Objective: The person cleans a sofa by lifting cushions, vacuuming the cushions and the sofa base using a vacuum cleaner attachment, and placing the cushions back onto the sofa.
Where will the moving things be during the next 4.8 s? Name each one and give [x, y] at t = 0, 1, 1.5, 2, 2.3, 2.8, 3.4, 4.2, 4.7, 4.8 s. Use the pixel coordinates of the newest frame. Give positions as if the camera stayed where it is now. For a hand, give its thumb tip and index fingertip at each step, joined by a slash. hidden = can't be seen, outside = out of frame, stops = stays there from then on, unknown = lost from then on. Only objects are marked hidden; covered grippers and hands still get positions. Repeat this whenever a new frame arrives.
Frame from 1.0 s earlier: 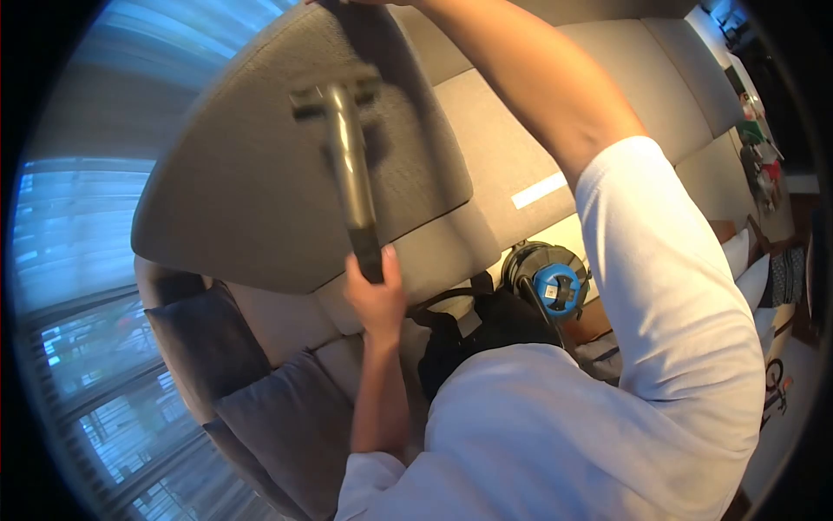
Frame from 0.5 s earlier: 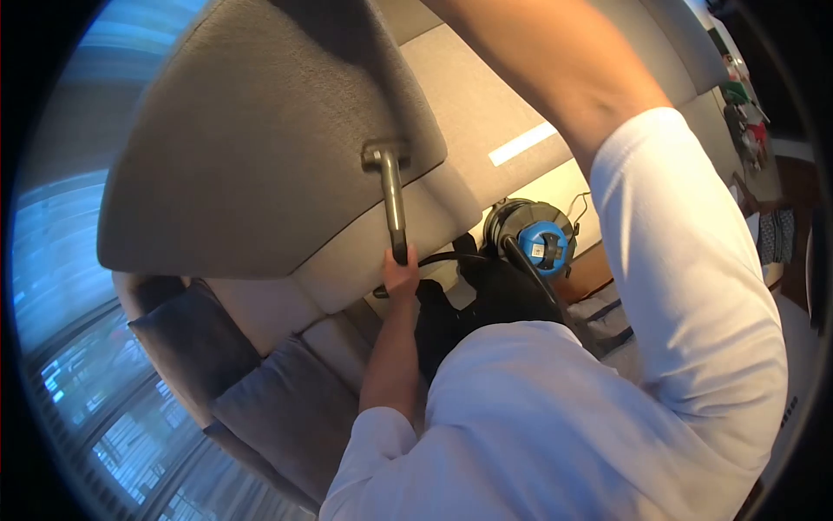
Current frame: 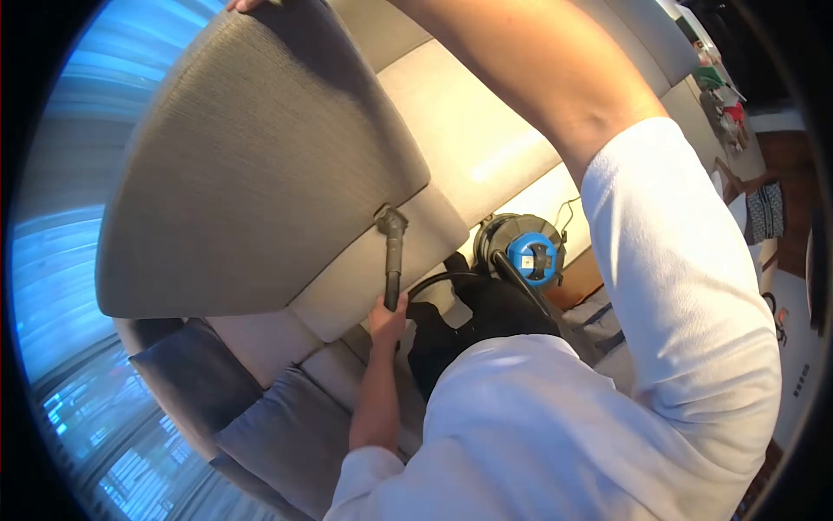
vacuum wand with nozzle and hose: [393, 255] [402, 206] [353, 262] [319, 305] [304, 325] [240, 357] [181, 335] [299, 313] [275, 316] [280, 313]
large gray sofa seat cushion: [258, 172] [267, 174] [255, 203] [248, 224] [245, 234] [189, 280] [172, 322] [203, 296] [198, 307] [200, 305]
left hand: [402, 296]/[389, 298] [413, 251]/[405, 257] unknown
right hand: [239, 4]/[247, 5] outside/[249, 1] unknown

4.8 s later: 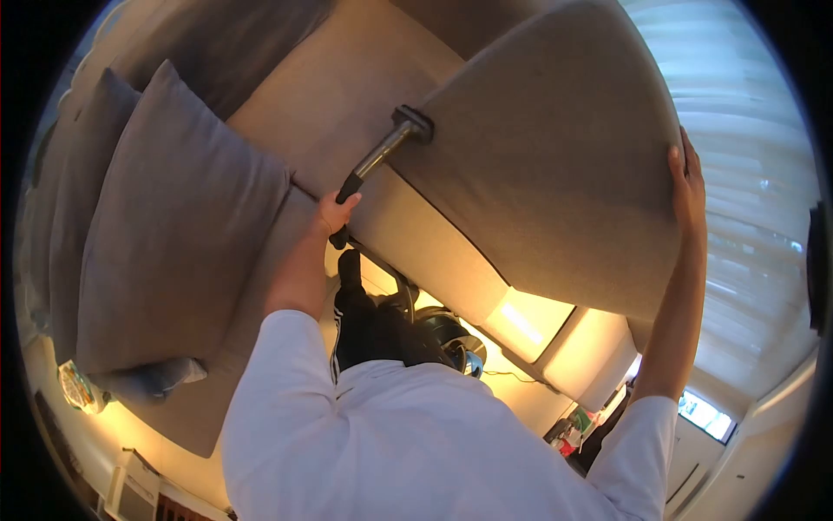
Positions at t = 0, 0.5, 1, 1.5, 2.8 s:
vacuum wand with nozzle and hose: [376, 156] [356, 216] [294, 223] hidden [374, 191]
large gray sofa seat cushion: [549, 167] [605, 192] [664, 299] [619, 331] [562, 233]
left hand: [359, 197]/[351, 207] [353, 252]/[339, 254] [322, 278]/[316, 284] [327, 301]/[321, 303] [321, 40]/[311, 1]
right hand: [676, 145]/[683, 128] [666, 208]/[699, 180] [628, 390]/[671, 365] [613, 413]/[630, 396] [664, 372]/[670, 382]

